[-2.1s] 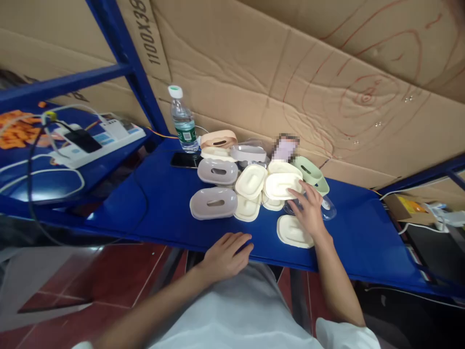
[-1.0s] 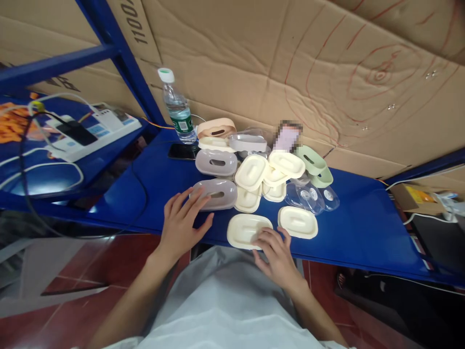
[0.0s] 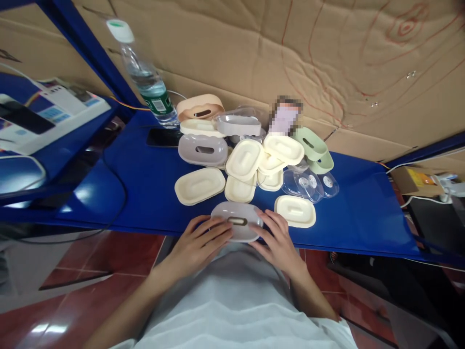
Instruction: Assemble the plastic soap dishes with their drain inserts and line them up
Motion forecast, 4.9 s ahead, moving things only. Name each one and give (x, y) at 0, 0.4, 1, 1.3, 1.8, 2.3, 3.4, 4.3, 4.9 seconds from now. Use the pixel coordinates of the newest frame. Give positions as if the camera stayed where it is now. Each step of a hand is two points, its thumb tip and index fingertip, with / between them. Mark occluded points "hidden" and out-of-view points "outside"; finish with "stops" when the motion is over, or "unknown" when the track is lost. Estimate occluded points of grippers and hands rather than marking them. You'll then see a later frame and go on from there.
gray slotted drain insert: (237, 221) (234, 219) (236, 220) (236, 219) (236, 221) (235, 220) (236, 222) (353, 212) (356, 208)
clear lid with sticker: hidden hidden hidden (243, 176) (238, 218) (237, 218) (237, 221) (356, 209) (359, 205)
left hand: (224, 238)/(234, 234) (222, 237)/(228, 230) (226, 239)/(228, 230) (225, 237)/(229, 229) (227, 235)/(228, 218) (227, 238)/(225, 220) (223, 240)/(227, 214) (223, 232)/(229, 219) (225, 230)/(232, 222)
right hand: (250, 241)/(247, 226) (248, 241)/(240, 230) (259, 192)/(253, 186) (264, 188)/(263, 186) (261, 221)/(259, 198) (243, 239)/(241, 221) (245, 244)/(242, 227) (344, 220)/(366, 215) (288, 218)/(281, 207)

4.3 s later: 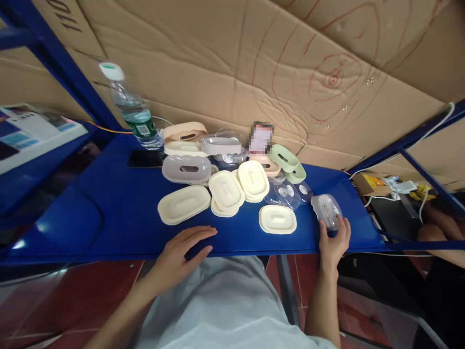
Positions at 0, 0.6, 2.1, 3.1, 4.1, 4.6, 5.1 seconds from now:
cream soap dish base: (254, 178) (254, 178) (230, 235) (229, 233) (233, 234) (235, 235) hidden
green slotted drain insert: (283, 157) (283, 157) (285, 157) (229, 232) (280, 214) (235, 234) (235, 235)
clear lid with sticker: (288, 194) (288, 194) (288, 194) (288, 194) (288, 194) (288, 194) (236, 234)
left hand: (210, 246)/(216, 232) (212, 243)/(219, 234) (216, 251)/(225, 243) (213, 251)/(221, 236) (215, 254)/(219, 233) (218, 256)/(224, 243) (218, 253)/(219, 226)
right hand: (320, 220)/(338, 214) (271, 224)/(264, 214) (290, 179)/(294, 165) (240, 257)/(231, 247) (286, 239)/(286, 228) (284, 204)/(294, 188) (249, 259)/(244, 234)

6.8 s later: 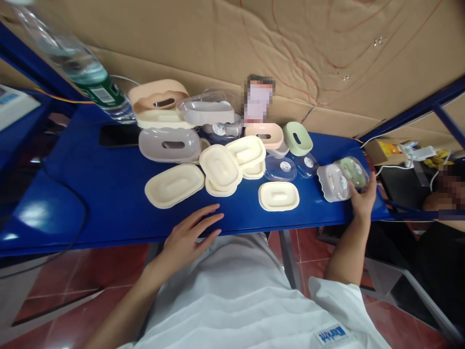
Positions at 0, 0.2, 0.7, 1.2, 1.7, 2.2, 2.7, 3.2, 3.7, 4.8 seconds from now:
cream soap dish base: (220, 167) (220, 167) (220, 167) (220, 167) (220, 167) (221, 167) (228, 166) (234, 199) hidden (232, 214)
gray slotted drain insert: (171, 144) (171, 144) (171, 144) (171, 144) (171, 144) (171, 146) (180, 149) (196, 195) (224, 215) (231, 214)
peach slotted drain insert: (264, 136) (264, 136) (264, 134) (276, 137) stops
left hand: (217, 230)/(223, 217) (217, 229)/(223, 217) (216, 231)/(223, 222) (217, 230)/(224, 222) (208, 229)/(218, 215) (176, 175)/(181, 157) (173, 170)/(181, 162) (179, 218)/(191, 209) (199, 235)/(214, 230) (216, 239)/(234, 233)

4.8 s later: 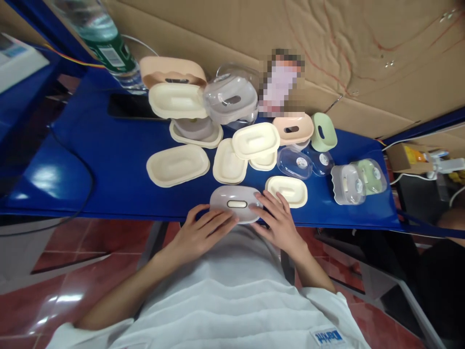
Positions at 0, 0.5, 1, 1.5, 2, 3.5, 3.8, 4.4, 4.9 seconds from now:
gray slotted drain insert: (236, 204) (237, 205) (237, 210) (234, 209) (234, 208) (354, 142) (346, 141) stops
clear lid with sticker: (294, 163) (295, 162) (291, 162) (232, 210) (233, 209) (356, 139) (350, 137) stops
peach slotted drain insert: (293, 129) (293, 129) (293, 129) (293, 129) (293, 129) (293, 129) (293, 129) (302, 131) (233, 203)
left hand: (218, 226)/(238, 223) (217, 222)/(224, 214) (219, 227)/(224, 218) (225, 227)/(217, 192) (226, 226)/(220, 195) (220, 223)/(227, 201) (222, 220)/(230, 203) (218, 221)/(227, 204) (216, 222)/(220, 209)
right hand: (253, 223)/(249, 209) (292, 174)/(296, 154) (288, 174)/(293, 154) (237, 227)/(235, 208) (235, 228)/(235, 209) (353, 142)/(369, 135) (345, 142)/(356, 131) (304, 149)/(301, 136) (236, 226)/(221, 218)

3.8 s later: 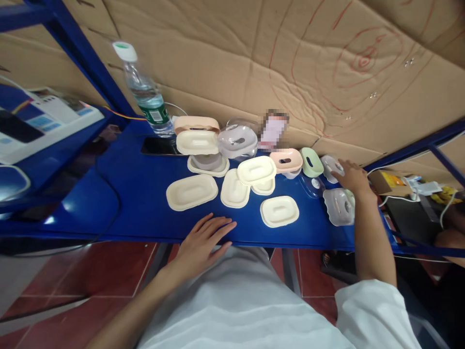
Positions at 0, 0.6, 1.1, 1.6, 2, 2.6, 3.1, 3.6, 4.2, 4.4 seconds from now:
peach slotted drain insert: (286, 160) (294, 163) (239, 224) (233, 228) (235, 228) (233, 222) (243, 227) stops
cream soap dish base: (256, 170) (256, 170) (256, 170) (256, 170) (259, 177) (259, 220) (244, 225) stops
left hand: (228, 242)/(236, 225) (225, 243)/(233, 226) (223, 244)/(227, 230) (218, 244)/(220, 233) (221, 243)/(223, 224) (218, 243)/(217, 227) (229, 245)/(232, 230) (226, 244)/(232, 226) (223, 243)/(230, 227) (223, 242)/(231, 227)
right hand: (331, 170)/(338, 161) (297, 176)/(293, 167) (242, 247)/(228, 239) (261, 224)/(261, 199) (268, 191)/(263, 188) (256, 245)/(245, 241) (260, 243)/(257, 227) (261, 239)/(256, 222) (254, 240)/(253, 226) (267, 235)/(264, 219)

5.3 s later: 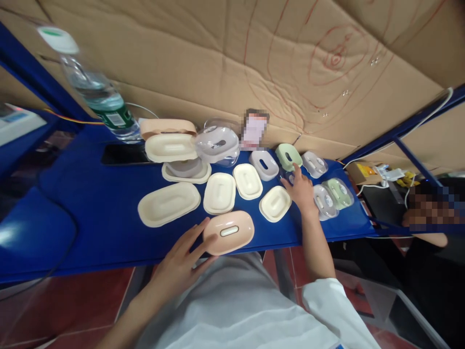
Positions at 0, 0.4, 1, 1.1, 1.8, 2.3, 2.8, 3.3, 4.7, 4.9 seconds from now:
peach slotted drain insert: (229, 232) (231, 232) (229, 232) (230, 231) (226, 232) (314, 195) (365, 203) (344, 192) (338, 195) (338, 195)
clear lid with sticker: (290, 178) (293, 173) (233, 228) (233, 228) (229, 229) (317, 195) (368, 201) (347, 191) (340, 194) (340, 194)
cream soap dish base: (275, 204) (275, 204) (275, 204) (275, 204) (275, 204) (275, 204) (275, 204) (275, 204) (232, 230) (227, 244)
green slotted drain insert: (288, 156) (288, 156) (288, 156) (288, 156) (288, 156) (288, 156) (288, 156) (288, 156) (264, 183) (233, 225)
left hand: (211, 251)/(217, 234) (212, 250)/(217, 234) (215, 250)/(210, 220) (215, 251)/(211, 221) (215, 254)/(213, 227) (214, 253)/(216, 230) (212, 251)/(218, 240) (213, 249)/(220, 240) (221, 249)/(221, 226) (222, 248)/(222, 225)
right hand: (284, 179)/(294, 163) (291, 171)/(298, 164) (247, 230)/(241, 223) (240, 239)/(230, 236) (233, 251)/(223, 238) (307, 213)/(327, 195) (357, 198)/(374, 195) (341, 196)/(354, 188) (274, 201)/(271, 192) (244, 243)/(234, 238)

